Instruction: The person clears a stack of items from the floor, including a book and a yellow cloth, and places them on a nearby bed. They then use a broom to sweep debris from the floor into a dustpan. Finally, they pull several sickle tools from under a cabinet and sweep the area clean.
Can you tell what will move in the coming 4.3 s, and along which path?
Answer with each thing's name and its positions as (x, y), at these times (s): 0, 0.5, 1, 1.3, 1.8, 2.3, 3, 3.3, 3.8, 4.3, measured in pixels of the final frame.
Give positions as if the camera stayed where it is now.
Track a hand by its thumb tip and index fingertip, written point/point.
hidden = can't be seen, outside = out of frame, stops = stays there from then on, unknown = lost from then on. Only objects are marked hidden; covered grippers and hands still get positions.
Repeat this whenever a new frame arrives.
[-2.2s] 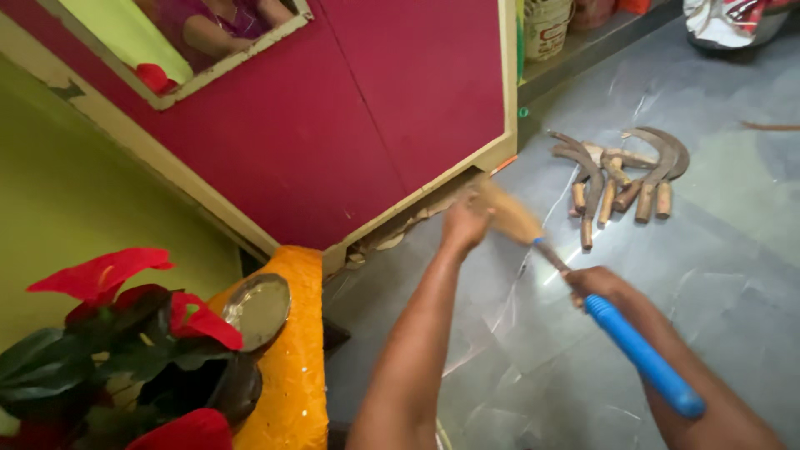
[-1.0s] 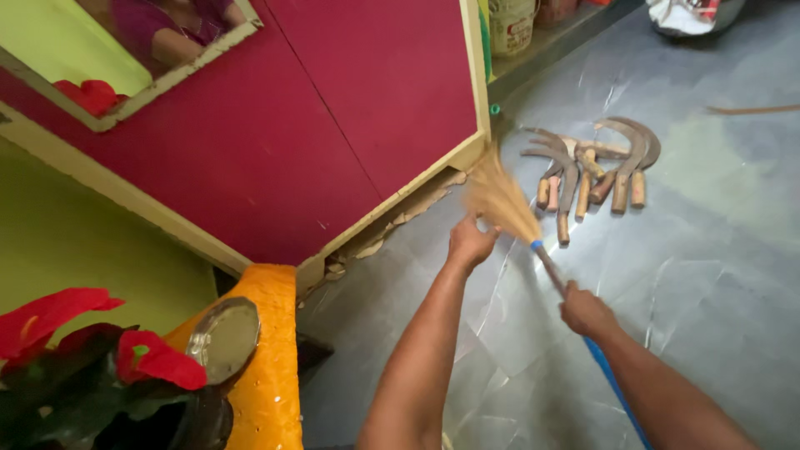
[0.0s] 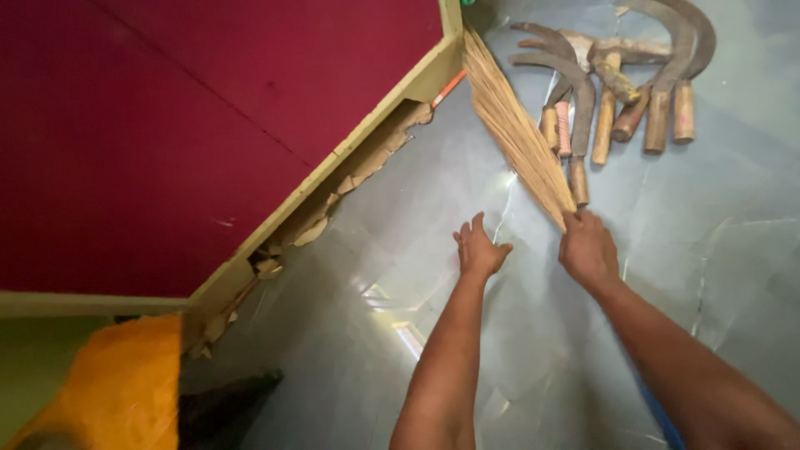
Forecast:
sickle with pale wooden handle: (558, 94) (558, 94) (549, 103) (547, 93) (512, 103) (499, 157) (411, 185) (395, 193) (381, 183) hidden
sickle with pink ribbed handle: (562, 104) (562, 104) (562, 104) (555, 102) (487, 116) stops
left hand: (509, 249)/(478, 215) (504, 251)/(497, 185) (500, 251)/(497, 185) (501, 252)/(500, 186) (501, 253)/(504, 190) (498, 251)/(474, 202) (421, 216)/(394, 198) (423, 216)/(395, 198) (420, 218)/(396, 198) (419, 223)/(395, 199)
right hand: (571, 233)/(566, 216) (563, 156)/(566, 135) (532, 143)/(574, 125) (543, 115)/(545, 112) (503, 155)/(517, 123) (492, 205)/(512, 179) (467, 225)/(458, 202) (445, 220)/(438, 198) (415, 194)/(413, 180) (401, 195)/(405, 172)

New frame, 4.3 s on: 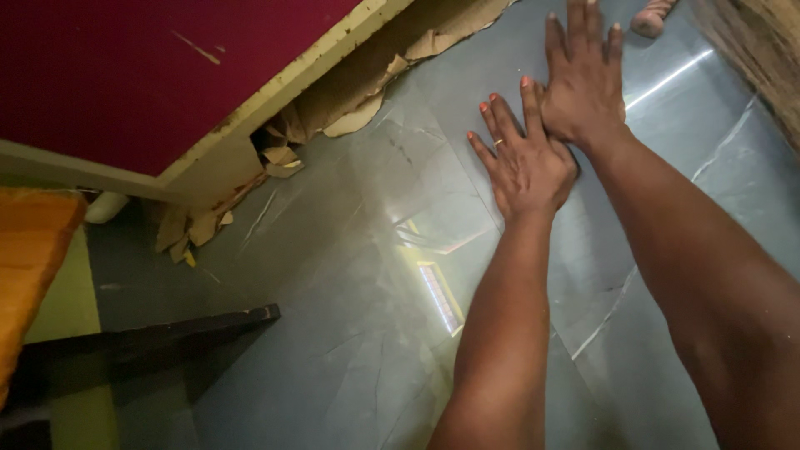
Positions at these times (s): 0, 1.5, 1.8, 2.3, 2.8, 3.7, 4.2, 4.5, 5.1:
sickle with pink ribbed handle: (656, 11) (565, 82) (551, 71) (475, 4) outside outside stops
left hand: (554, 141)/(522, 79) (552, 131)/(501, 84) (553, 128)/(503, 82) (571, 131)/(500, 80) (553, 129)/(498, 83) (565, 136)/(533, 85) (614, 141)/(585, 87) (618, 127)/(582, 79) (616, 133)/(577, 87)
right hand: (528, 78)/(556, 23) (605, 169)/(616, 113) (588, 153)/(595, 98) (550, 87)/(544, 66) (516, 49)/(510, 41) (607, 121)/(606, 90) (670, 72)/(669, 48) outside (778, 77)/outside

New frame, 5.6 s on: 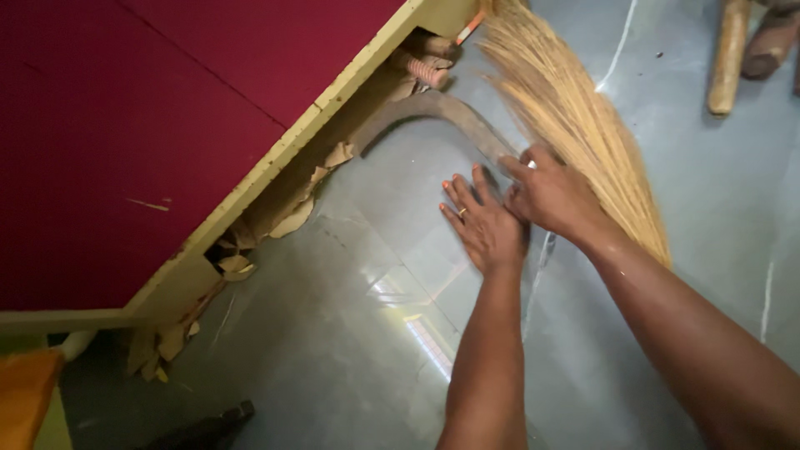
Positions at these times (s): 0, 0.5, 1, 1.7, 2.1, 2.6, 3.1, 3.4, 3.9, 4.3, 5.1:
long sickle with brown handle: (460, 115) (408, 91) hidden hidden hidden hidden hidden hidden hidden hidden hidden
pair of wooden-handled sickles: outside outside outside outside outside outside outside outside outside (798, 73) (544, 174)
sickle with reddish handle: (769, 40) (769, 40) (769, 40) (769, 40) (769, 40) (769, 40) (773, 28) (765, 66) (748, 198) (710, 128) (541, 195)
wooden-handled hammer: (730, 44) (730, 44) (730, 44) (730, 44) (730, 44) (730, 44) outside outside (756, 164) (715, 230) (521, 274)
yellow-handled trowel: outside outside outside outside outside outside outside (668, 32) (662, 153) (636, 185) (474, 210)
left hand: (511, 189)/(473, 166) (513, 188)/(477, 167) (514, 194)/(467, 168) (492, 181)/(464, 154) (591, 72)/(551, 58) outside outside outside outside/(786, 194) (774, 333)/(704, 256) (462, 297)/(452, 264)
right hand: (516, 196)/(501, 160) (466, 130)/(455, 127) (462, 158)/(436, 105) (633, 92)/(655, 40) (798, 45)/outside outside outside outside (787, 256)/outside (722, 259)/(708, 227) (576, 318)/(617, 269)

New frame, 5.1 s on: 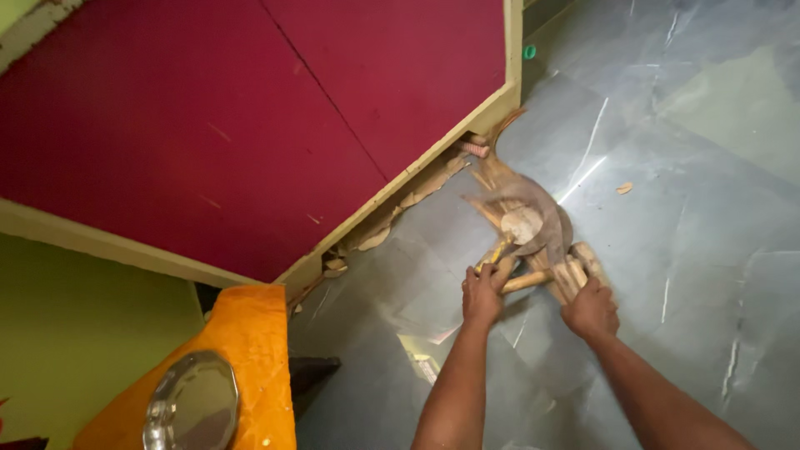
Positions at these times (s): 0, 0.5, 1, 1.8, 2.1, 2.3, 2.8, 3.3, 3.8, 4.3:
pair of wooden-handled sickles: (554, 222) (542, 229) (521, 198) (483, 176) (482, 168) (483, 162) (492, 148) hidden hidden hidden
sickle with reddish handle: (550, 238) (571, 232) stops
left hand: (500, 285)/(496, 265) (473, 258)/(461, 242) (484, 282)/(457, 237) (492, 260)/(468, 232) (486, 243)/(469, 227) (484, 241)/(467, 227) (483, 237)/(466, 222) (484, 237)/(469, 222) (482, 241)/(469, 226) (484, 247)/(470, 231)
right hand: (565, 308)/(591, 283) (560, 296)/(579, 265) (540, 265)/(551, 229) (502, 232)/(507, 201) (495, 221)/(499, 191) (490, 213)/(489, 187) (493, 165)/(496, 166) (500, 180)/(498, 168) (502, 240)/(500, 233) (523, 260)/(535, 239)

